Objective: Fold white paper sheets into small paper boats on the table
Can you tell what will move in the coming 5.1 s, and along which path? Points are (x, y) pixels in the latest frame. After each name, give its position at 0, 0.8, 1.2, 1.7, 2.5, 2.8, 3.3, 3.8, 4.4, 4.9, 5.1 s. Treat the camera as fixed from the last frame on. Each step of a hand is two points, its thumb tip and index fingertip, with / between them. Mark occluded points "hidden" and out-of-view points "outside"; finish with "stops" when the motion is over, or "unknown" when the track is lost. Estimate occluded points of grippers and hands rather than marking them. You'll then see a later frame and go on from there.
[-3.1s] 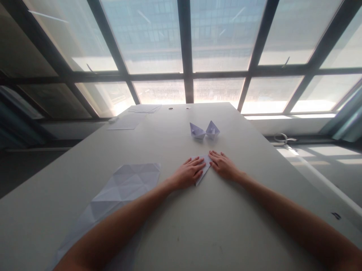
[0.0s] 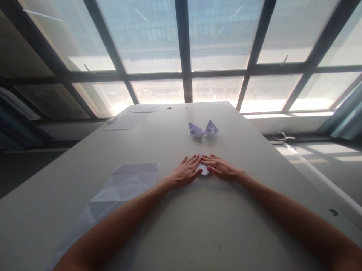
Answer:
left hand: (203, 171)/(203, 157) (202, 172)/(202, 157) (203, 173)/(205, 158) (203, 172)/(204, 160) (198, 167)/(199, 156) (201, 172)/(204, 159) (200, 169)/(204, 160) (189, 161)/(194, 153) (193, 167)/(198, 160) (196, 161)/(197, 163) (195, 160)/(195, 164)
right hand: (207, 171)/(198, 160) (203, 176)/(197, 158) (206, 166)/(201, 156) (208, 163)/(206, 154) (202, 174)/(200, 156) (205, 166)/(203, 154) (214, 158)/(211, 150) (207, 166)/(200, 163) (214, 164)/(203, 159) (210, 161)/(206, 161) (210, 158)/(209, 162)

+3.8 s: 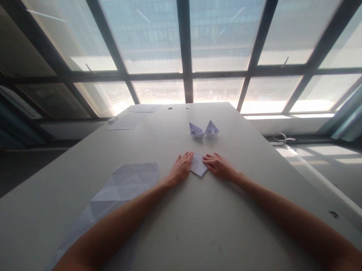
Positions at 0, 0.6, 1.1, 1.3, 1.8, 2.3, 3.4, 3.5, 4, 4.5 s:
left hand: (189, 162)/(194, 153) (193, 167)/(198, 161) (196, 161)/(197, 163) (195, 160)/(196, 164) (192, 161)/(194, 156) (199, 170)/(205, 158) (199, 167)/(191, 154) (199, 167)/(191, 154) (200, 169)/(202, 159) (199, 168)/(200, 157)
right hand: (208, 166)/(200, 164) (214, 165)/(203, 159) (210, 161)/(206, 162) (210, 159)/(209, 163) (212, 159)/(210, 158) (205, 170)/(200, 157) (206, 166)/(207, 153) (205, 166)/(208, 153) (207, 167)/(204, 155) (206, 167)/(202, 157)

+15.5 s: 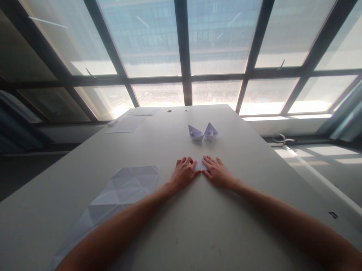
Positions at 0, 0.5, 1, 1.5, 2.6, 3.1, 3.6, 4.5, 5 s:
white paper being folded into a boat: (200, 165) (202, 163) (202, 166) (201, 170) (202, 174) (201, 176) (203, 175) (201, 167) (199, 163)
left hand: (201, 171)/(198, 163) (199, 168)/(197, 168) (197, 167)/(202, 160) (196, 163)/(201, 162) (203, 170)/(201, 173) (203, 167)/(197, 176) (204, 170)/(201, 174) (205, 171)/(203, 166) (202, 169)/(201, 167)
right hand: (203, 171)/(201, 159) (206, 167)/(203, 160) (208, 162)/(204, 158) (201, 178)/(196, 161) (202, 168)/(203, 168) (202, 167)/(207, 172) (203, 165)/(207, 171) (202, 168)/(206, 171) (202, 173)/(204, 178)

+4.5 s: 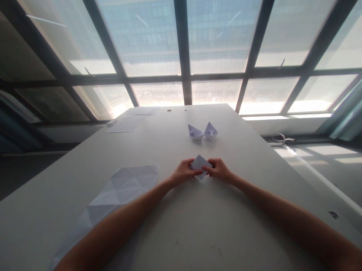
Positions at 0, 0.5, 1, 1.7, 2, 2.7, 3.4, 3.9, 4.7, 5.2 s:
white paper being folded into a boat: (201, 167) (199, 163) (199, 163) (199, 167) (200, 168) (201, 175) (201, 175) (200, 161) (191, 155) (202, 170)
left hand: (204, 170)/(202, 165) (202, 169)/(201, 167) (202, 169)/(199, 171) (203, 172)/(200, 173) (204, 171)/(202, 174) (204, 175)/(196, 179) (202, 164)/(203, 173) (191, 153)/(195, 155) (189, 155)/(190, 154) (201, 165)/(202, 165)
right hand: (202, 168)/(206, 171) (201, 173)/(203, 178) (201, 175)/(204, 180) (205, 164)/(209, 172) (203, 171)/(207, 174) (202, 170)/(207, 174) (204, 166)/(212, 173) (211, 156)/(213, 164) (206, 164)/(207, 167) (202, 171)/(211, 177)

